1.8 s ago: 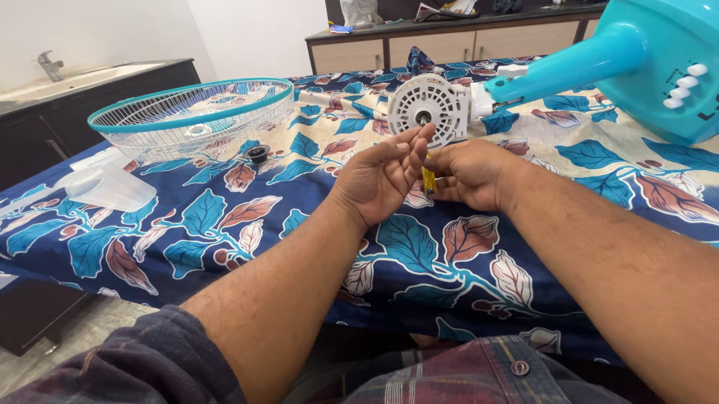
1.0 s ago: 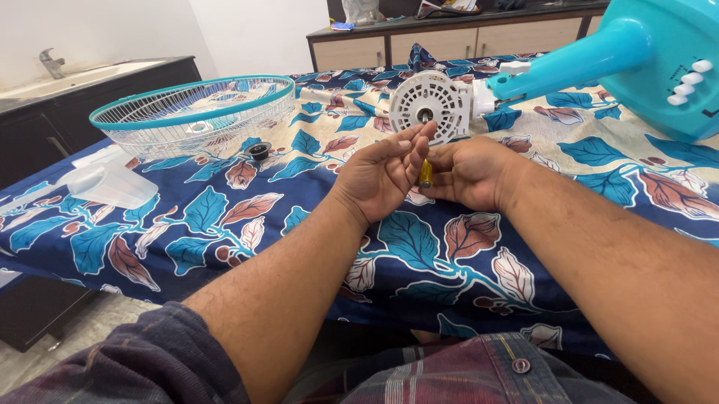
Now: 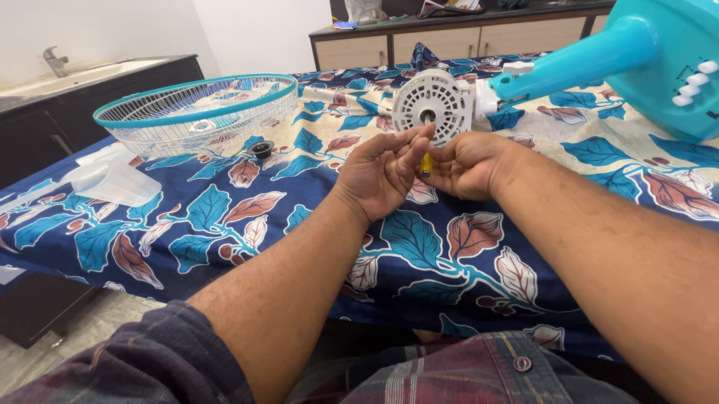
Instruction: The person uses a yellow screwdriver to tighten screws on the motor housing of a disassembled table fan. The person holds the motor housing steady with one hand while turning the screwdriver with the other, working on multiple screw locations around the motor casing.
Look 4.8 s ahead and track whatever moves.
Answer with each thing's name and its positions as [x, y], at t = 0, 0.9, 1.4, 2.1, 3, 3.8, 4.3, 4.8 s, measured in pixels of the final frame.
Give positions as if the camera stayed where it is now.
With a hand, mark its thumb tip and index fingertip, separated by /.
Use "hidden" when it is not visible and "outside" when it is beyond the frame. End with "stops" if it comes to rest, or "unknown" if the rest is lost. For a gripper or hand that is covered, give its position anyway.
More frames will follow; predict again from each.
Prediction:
yellow screwdriver: [426, 163] [416, 174] [417, 173] [418, 164] stops
left hand: [399, 133]/[423, 130] [416, 159]/[401, 155] [425, 193]/[409, 175] [431, 185]/[404, 176] [430, 189]/[402, 173] [431, 194]/[400, 171] [429, 189]/[407, 175] [432, 187]/[407, 174]
right hand: [430, 146]/[421, 146] [415, 157]/[411, 163] [414, 157]/[410, 168] [412, 163]/[410, 170] [413, 162]/[410, 171] [422, 163]/[413, 172] stops

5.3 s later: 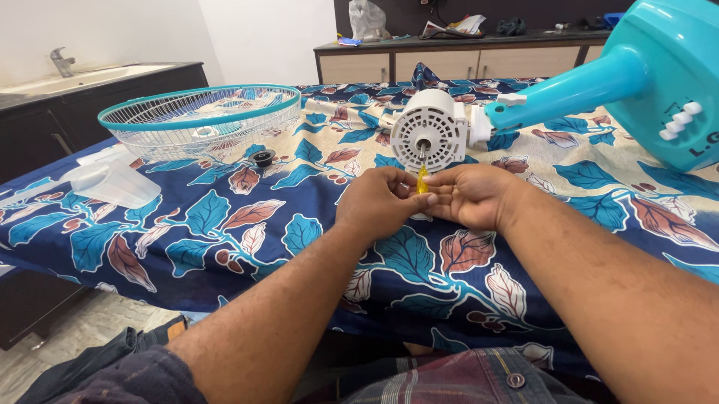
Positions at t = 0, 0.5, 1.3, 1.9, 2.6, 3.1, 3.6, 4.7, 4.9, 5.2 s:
right hand: [430, 176]/[417, 186] [428, 178]/[416, 187] [421, 171]/[414, 184] [430, 175]/[417, 187] [423, 173]/[416, 181] [417, 169]/[408, 178] [413, 172]/[408, 179] [426, 178]/[416, 188] [419, 171]/[410, 178] [419, 170]/[413, 180]

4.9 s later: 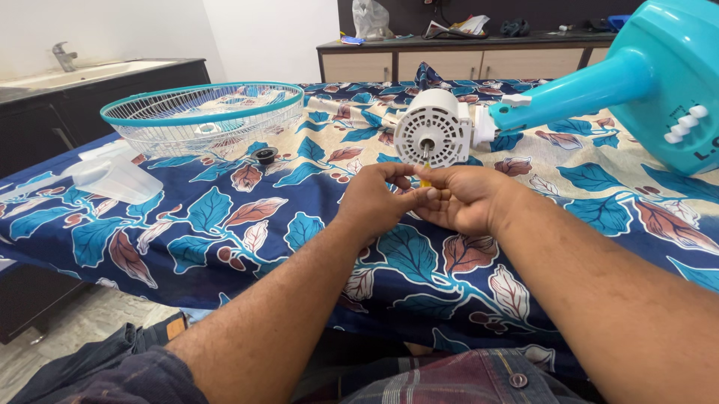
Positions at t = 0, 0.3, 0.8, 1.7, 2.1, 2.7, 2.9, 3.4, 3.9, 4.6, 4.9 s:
yellow screwdriver: [426, 177] [426, 176] [487, 144] [506, 157] [506, 158] [505, 159] [504, 158] [504, 159] [505, 160] [320, 169] [305, 189]
left hand: [431, 197]/[415, 175] [434, 198]/[414, 178] [429, 192]/[410, 180] [434, 157]/[414, 158] [433, 155]/[413, 158] [434, 157]/[415, 157] [431, 155]/[414, 158] [432, 156]/[414, 158] [422, 163]/[401, 157] [233, 183]/[227, 182] [230, 188]/[222, 183]
right hand: [421, 169]/[412, 177] [421, 168]/[416, 179] [484, 160]/[488, 172] [499, 179]/[515, 175] [498, 181]/[515, 173] [498, 181]/[513, 171] [498, 181]/[514, 170] [497, 182]/[515, 173] [499, 180]/[516, 174] [326, 198]/[330, 166] [304, 209]/[322, 193]

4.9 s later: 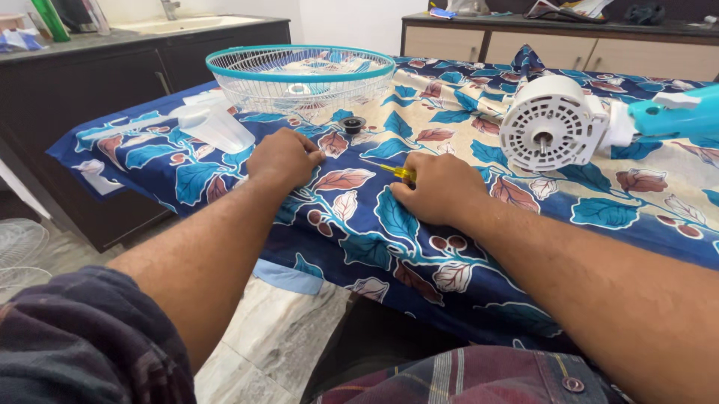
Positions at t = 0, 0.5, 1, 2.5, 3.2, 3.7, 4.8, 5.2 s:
yellow screwdriver: [398, 172] [413, 165] [632, 138] [670, 146] [555, 193] [559, 194] [565, 198] [567, 196]
left hand: [323, 159]/[315, 153] [318, 155]/[297, 139] [434, 137]/[412, 134] [532, 165]/[521, 166] [562, 204]/[542, 181] [569, 211]/[548, 185] [582, 231]/[557, 182] [584, 226]/[553, 177]
right hand: [394, 191]/[413, 178] [412, 184]/[415, 175] [598, 160]/[618, 167] [674, 133]/[647, 139] [560, 189]/[531, 193] [569, 184]/[538, 188] [580, 179]/[548, 186] [563, 174]/[543, 185]

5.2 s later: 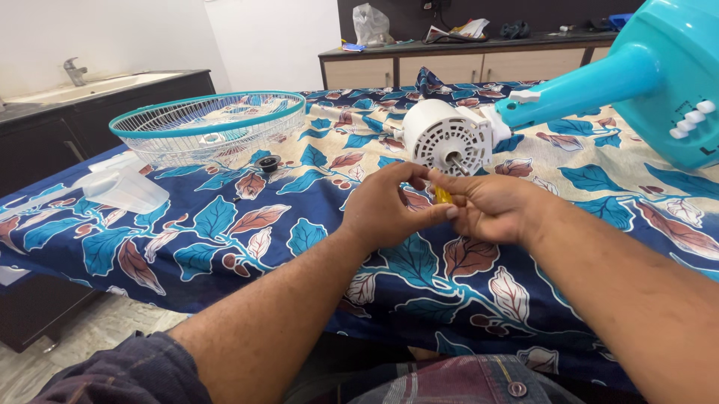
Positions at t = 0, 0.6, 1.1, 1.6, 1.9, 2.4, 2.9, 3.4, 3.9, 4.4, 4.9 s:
left hand: [452, 217]/[428, 179] [441, 158]/[425, 178] [447, 172]/[440, 181] [434, 165]/[436, 181] [441, 168]/[434, 182] [438, 167]/[432, 183] [430, 168]/[431, 183] [431, 172]/[432, 185] [430, 171]/[425, 185] [437, 171]/[432, 185] [439, 172]/[436, 186]
right hand: [438, 174]/[426, 186] [426, 186]/[441, 193] [427, 185]/[440, 191] [445, 187]/[431, 189] [437, 183]/[429, 188] [439, 185]/[429, 190] [441, 193]/[431, 193] [445, 185]/[431, 193] [440, 185]/[430, 194] [436, 187]/[431, 192] [436, 178]/[430, 186]

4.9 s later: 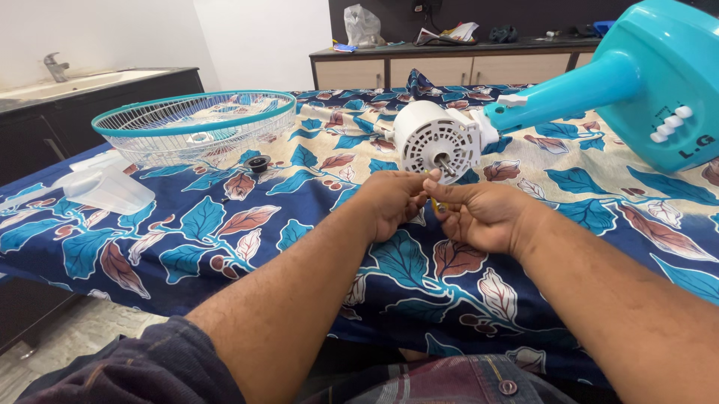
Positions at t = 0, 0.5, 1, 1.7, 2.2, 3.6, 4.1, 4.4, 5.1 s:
yellow screwdriver: [438, 203] [433, 202] [431, 194] [437, 188] [530, 129] [521, 152] stops
left hand: [431, 174]/[428, 188] [432, 175]/[429, 187] [432, 169]/[424, 187] [419, 174]/[426, 185] [416, 164]/[424, 169] [425, 158]/[426, 161] [410, 166]/[429, 160] [418, 155]/[422, 163] [419, 154]/[431, 160]
right hand: [429, 180]/[423, 188] [426, 187]/[418, 193] [432, 189]/[423, 194] [433, 197]/[426, 195] [519, 160]/[510, 152] [514, 179]/[516, 179] stops

